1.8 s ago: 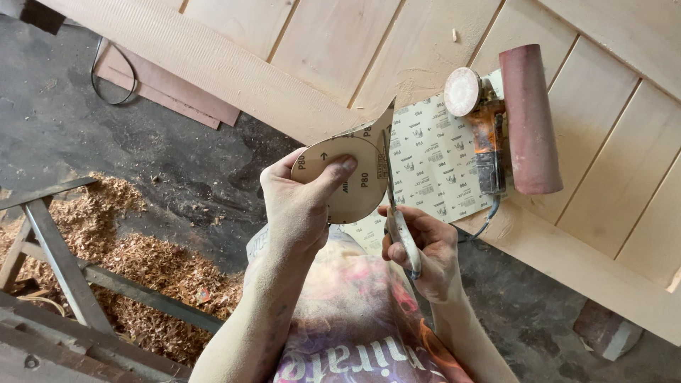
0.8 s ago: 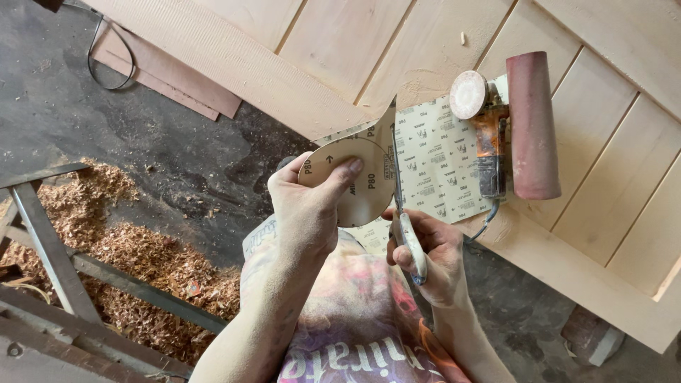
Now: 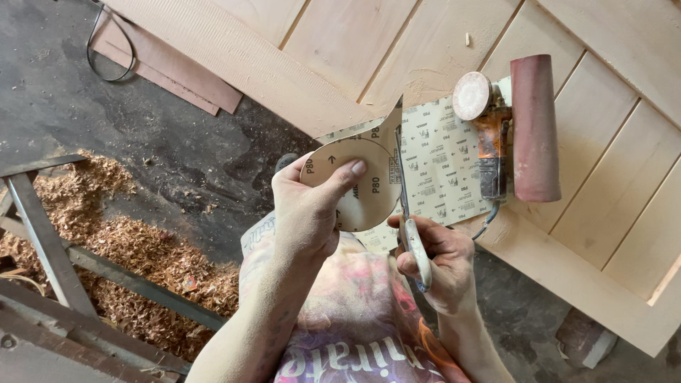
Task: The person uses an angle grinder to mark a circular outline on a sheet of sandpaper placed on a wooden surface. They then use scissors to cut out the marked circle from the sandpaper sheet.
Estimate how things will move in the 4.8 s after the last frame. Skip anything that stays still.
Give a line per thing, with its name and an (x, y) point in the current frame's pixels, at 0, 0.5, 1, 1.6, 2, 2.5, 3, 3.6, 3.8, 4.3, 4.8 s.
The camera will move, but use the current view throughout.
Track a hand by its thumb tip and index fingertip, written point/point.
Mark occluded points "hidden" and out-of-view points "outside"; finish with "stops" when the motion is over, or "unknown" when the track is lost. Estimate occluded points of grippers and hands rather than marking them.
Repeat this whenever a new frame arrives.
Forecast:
round P80 sandpaper disc: (353, 183) (359, 191) (358, 191) (358, 194) (361, 196) (362, 202) (367, 205) (366, 210) stops
white-handled scissors: (406, 215) (413, 218) (412, 218) (414, 218) (416, 218) (417, 220) (421, 221) (420, 224) (420, 225) stops
left hand: (359, 167)/(357, 152) (366, 175)/(365, 163) (366, 174)/(363, 162) (367, 176)/(367, 160) (369, 180)/(370, 166) (371, 186)/(372, 171) (373, 189)/(377, 174) (378, 198)/(381, 182) (378, 196)/(381, 181) (376, 201)/(377, 186) (376, 205)/(378, 187)
right hand: (401, 260)/(395, 220) (409, 266)/(399, 221) (408, 269)/(401, 226) (407, 267)/(399, 224) (413, 266)/(401, 227) (419, 270)/(406, 232) (422, 267)/(411, 228) (423, 270)/(410, 234) stops

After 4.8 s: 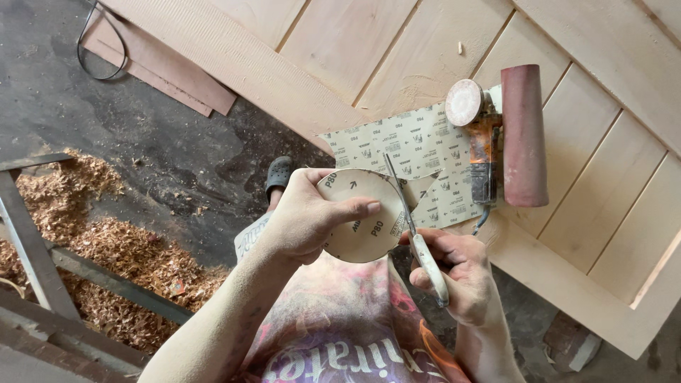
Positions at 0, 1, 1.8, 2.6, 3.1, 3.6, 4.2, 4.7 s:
round P80 sandpaper disc: (361, 215) (358, 219) (363, 225) (353, 227) (350, 226) (348, 224) (342, 228) (315, 225)
white-handled scissors: (413, 231) (413, 233) (418, 236) (413, 238) (412, 240) (405, 239) (395, 242) (365, 235)
left hand: (374, 206)/(376, 188) (374, 215)/(376, 196) (384, 227)/(387, 204) (375, 234)/(380, 207) (364, 237)/(370, 215) (360, 236)/(363, 210) (355, 242)/(360, 214) (324, 236)/(332, 213)
right hand: (416, 275)/(404, 238) (413, 279)/(406, 243) (417, 283)/(412, 243) (410, 282)/(440, 236) (405, 287)/(438, 230) (397, 283)/(433, 231) (387, 287)/(424, 221) (363, 280)/(391, 218)

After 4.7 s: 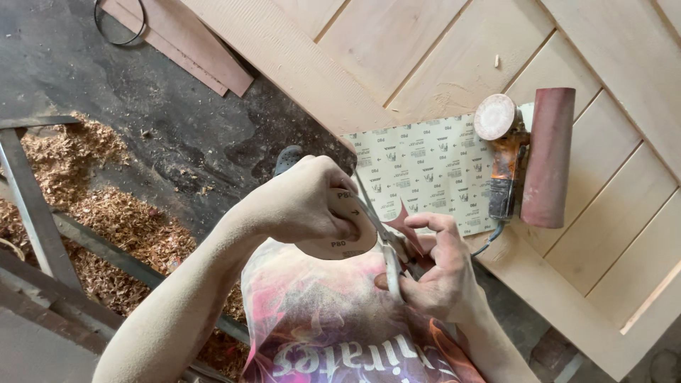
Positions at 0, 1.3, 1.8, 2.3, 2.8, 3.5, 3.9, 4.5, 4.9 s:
round P80 sandpaper disc: (338, 221) (245, 214) (250, 211) (257, 207) (263, 200) (287, 208) (283, 137) (267, 170) (335, 177)
white-handled scissors: (384, 236) (302, 224) (299, 225) (307, 226) (315, 224) (346, 220) (362, 192) (315, 197) (334, 210)
left hand: (347, 234)/(356, 211) (250, 229)/(268, 204) (253, 228)/(271, 204) (260, 222)/(281, 202) (266, 215)/(277, 200) (287, 209)/(271, 211) (263, 92)/(287, 105) (259, 143)/(267, 148) (337, 139)/(352, 153)
right hand: (378, 281)/(412, 222) (304, 264)/(325, 210) (294, 267)/(326, 206) (297, 270)/(337, 216) (300, 261)/(344, 221) (325, 243)/(361, 222) (349, 212)/(366, 202) (312, 211)/(322, 204) (320, 213)/(337, 193)

